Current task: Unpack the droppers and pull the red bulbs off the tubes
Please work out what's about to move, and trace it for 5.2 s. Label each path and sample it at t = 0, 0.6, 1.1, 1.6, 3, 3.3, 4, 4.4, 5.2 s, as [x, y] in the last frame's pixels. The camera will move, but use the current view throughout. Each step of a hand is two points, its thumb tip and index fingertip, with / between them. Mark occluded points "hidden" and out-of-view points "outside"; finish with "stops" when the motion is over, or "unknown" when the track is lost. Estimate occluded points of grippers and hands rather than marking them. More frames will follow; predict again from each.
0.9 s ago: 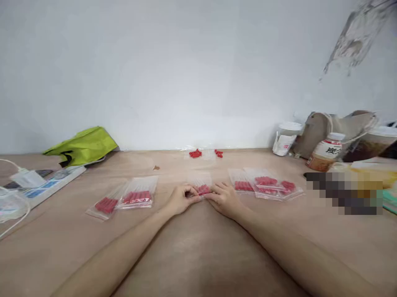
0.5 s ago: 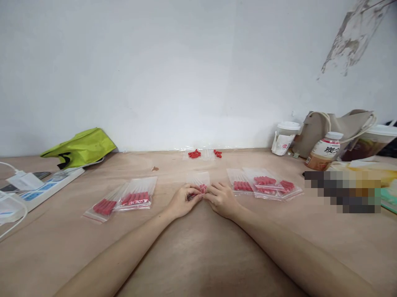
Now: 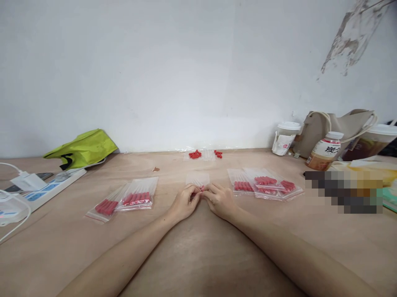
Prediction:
clear zip bag: [198, 183] [197, 185] [196, 199] [197, 195] [200, 195] [200, 195] [200, 192] [201, 193] [201, 198]
bunch of red-bulb droppers: hidden hidden hidden hidden [210, 191] [231, 178] [224, 181] stops
left hand: [200, 193]/[202, 197] [195, 190]/[198, 192] [195, 219]/[202, 186] [196, 203]/[197, 184] [194, 204]/[199, 186] [194, 205]/[199, 188] [196, 204]/[199, 186] [195, 202]/[196, 184] [197, 205]/[200, 187]
right hand: [205, 194]/[201, 195] [209, 195]/[204, 193] [207, 197]/[203, 192] [206, 205]/[205, 195] [213, 186]/[217, 184] [236, 173]/[239, 170] [224, 191]/[218, 188] [223, 189]/[221, 188] [208, 200]/[207, 194]

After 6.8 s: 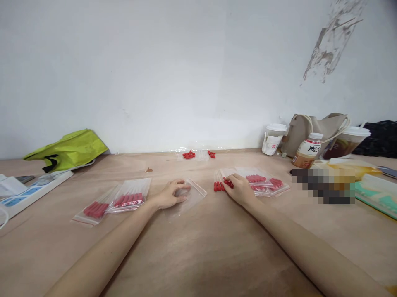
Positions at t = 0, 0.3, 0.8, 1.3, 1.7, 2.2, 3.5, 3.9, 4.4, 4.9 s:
clear zip bag: [189, 197] [188, 199] [181, 205] [155, 184] [140, 182] stops
clear zip bag: [130, 195] [130, 195] [130, 195] [130, 195] [130, 195] [129, 200] [149, 200] [191, 190] stops
left hand: [186, 198]/[190, 189] [188, 201]/[189, 187] [182, 190]/[183, 185] [153, 172]/[153, 163] [134, 171]/[134, 169] [140, 194]/[143, 184] [151, 204]/[155, 203] [195, 200]/[196, 205] [195, 201]/[194, 204] [196, 204]/[193, 205]
right hand: [225, 182]/[224, 183] [224, 183]/[226, 185] [223, 189]/[223, 181] [228, 189]/[225, 182] [228, 189]/[225, 182] [227, 189]/[225, 182] [226, 189]/[223, 179] [222, 188]/[221, 182] [207, 202]/[204, 203] [203, 202]/[200, 203]

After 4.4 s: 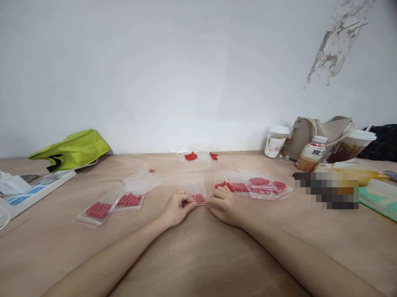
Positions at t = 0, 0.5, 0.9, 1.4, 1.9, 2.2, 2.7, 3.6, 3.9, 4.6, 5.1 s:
clear zip bag: [194, 193] [193, 192] [193, 193] [193, 194] [196, 201] [194, 206] [195, 206] [194, 207] [195, 207] [196, 206] [195, 200]
bunch of red-bulb droppers: hidden hidden hidden hidden hidden hidden hidden [204, 205] [208, 203] [219, 172] [211, 182]
bunch of red-bulb droppers: hidden hidden hidden hidden hidden hidden hidden hidden [197, 214] [199, 210] [197, 204]
left hand: [197, 203]/[197, 206] [198, 206]/[196, 206] [199, 202]/[200, 206] [190, 192]/[191, 195] [191, 203]/[195, 190] [192, 214]/[193, 197] [194, 216]/[188, 209] [193, 219]/[189, 205] [192, 219]/[190, 205] [193, 214]/[193, 199] [189, 203]/[188, 193]
right hand: [210, 205]/[206, 205] [206, 204]/[202, 205] [201, 201]/[201, 205] [200, 208]/[198, 211] [209, 200]/[207, 201] [213, 206]/[202, 200] [210, 211]/[201, 200] [207, 215]/[206, 206] [211, 212]/[207, 201] [217, 173]/[219, 173] [209, 183]/[208, 185]

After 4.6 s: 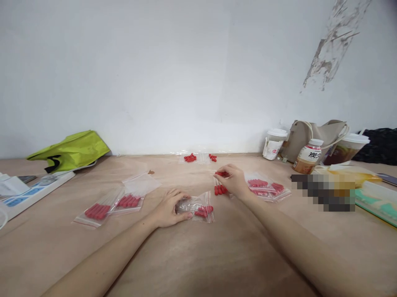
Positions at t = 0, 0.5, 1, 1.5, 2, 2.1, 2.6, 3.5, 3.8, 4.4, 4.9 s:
clear zip bag: [196, 207] [195, 202] [195, 202] [193, 201] [196, 202] [196, 202] [194, 200] [184, 202] [146, 176] [150, 179] [151, 176]
bunch of red-bulb droppers: [218, 173] [211, 183] stops
bunch of red-bulb droppers: [198, 211] [197, 205] [197, 205] [201, 203] [201, 198] [203, 198] [233, 166] [211, 184] [213, 186] [210, 185] [209, 181]
left hand: [192, 215]/[192, 200] [188, 204]/[188, 195] [189, 205]/[194, 195] [191, 208]/[194, 193] [190, 208]/[194, 191] [190, 208]/[193, 191] [188, 208]/[182, 188] [180, 189]/[176, 188] [141, 176]/[135, 166] [165, 191]/[160, 179] [151, 190]/[152, 180]
right hand: [217, 174]/[218, 175] [208, 185]/[208, 187] [211, 201]/[208, 202] [202, 211]/[200, 207] [206, 204]/[204, 195] [205, 203]/[206, 197] [238, 167]/[238, 163] [214, 191]/[210, 188] [215, 187]/[213, 186] [207, 192]/[206, 181] [206, 186]/[204, 180]

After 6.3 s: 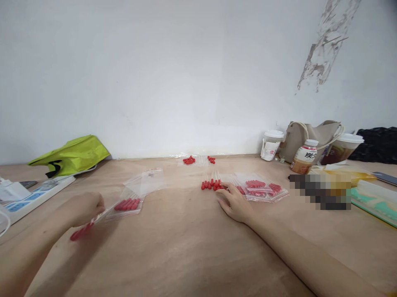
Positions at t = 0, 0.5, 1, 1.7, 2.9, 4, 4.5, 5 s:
clear zip bag: [92, 223] [194, 224] [195, 218] [192, 217] [194, 218] stops
left hand: [108, 213]/[95, 216] [198, 202]/[197, 194] [181, 242]/[194, 217] [202, 220]/[204, 213] [208, 208]/[211, 211] [210, 208]/[213, 208] [208, 208]/[214, 213] [207, 206]/[210, 210]
right hand: [222, 200]/[216, 193] [222, 200]/[218, 197] [209, 220]/[218, 221] [208, 216]/[205, 209] [213, 213]/[211, 200] [216, 213]/[212, 200] [215, 215]/[213, 201] [218, 214]/[212, 212]

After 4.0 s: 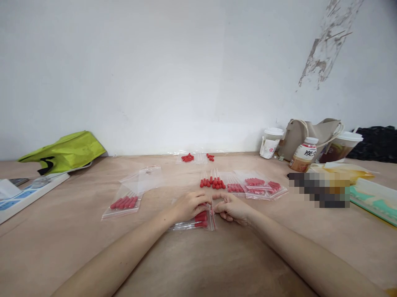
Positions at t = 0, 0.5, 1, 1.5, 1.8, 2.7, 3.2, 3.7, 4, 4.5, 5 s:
clear zip bag: [193, 217] [193, 217] [194, 216] [193, 220] [193, 215] [198, 209] [198, 209] [199, 208] stops
bunch of red-bulb droppers: hidden hidden hidden hidden hidden [201, 205] [202, 210] [203, 206] [203, 208] [212, 201] [237, 181]
left hand: [208, 206]/[212, 206] [206, 206]/[212, 211] [205, 204]/[208, 207] [208, 210]/[205, 213] [202, 202]/[204, 205] [192, 220]/[196, 193] [193, 218]/[197, 195] [194, 216]/[200, 202] [195, 216]/[203, 204] [194, 216]/[200, 205] [193, 216]/[200, 205]
right hand: [215, 211]/[211, 198] [214, 213]/[212, 199] [216, 212]/[211, 210] [215, 213]/[217, 218] [217, 214]/[214, 215] [209, 212]/[206, 204] [209, 217]/[209, 205] [211, 211]/[211, 206] [209, 210]/[210, 205] [219, 205]/[218, 197] [243, 177]/[242, 173]

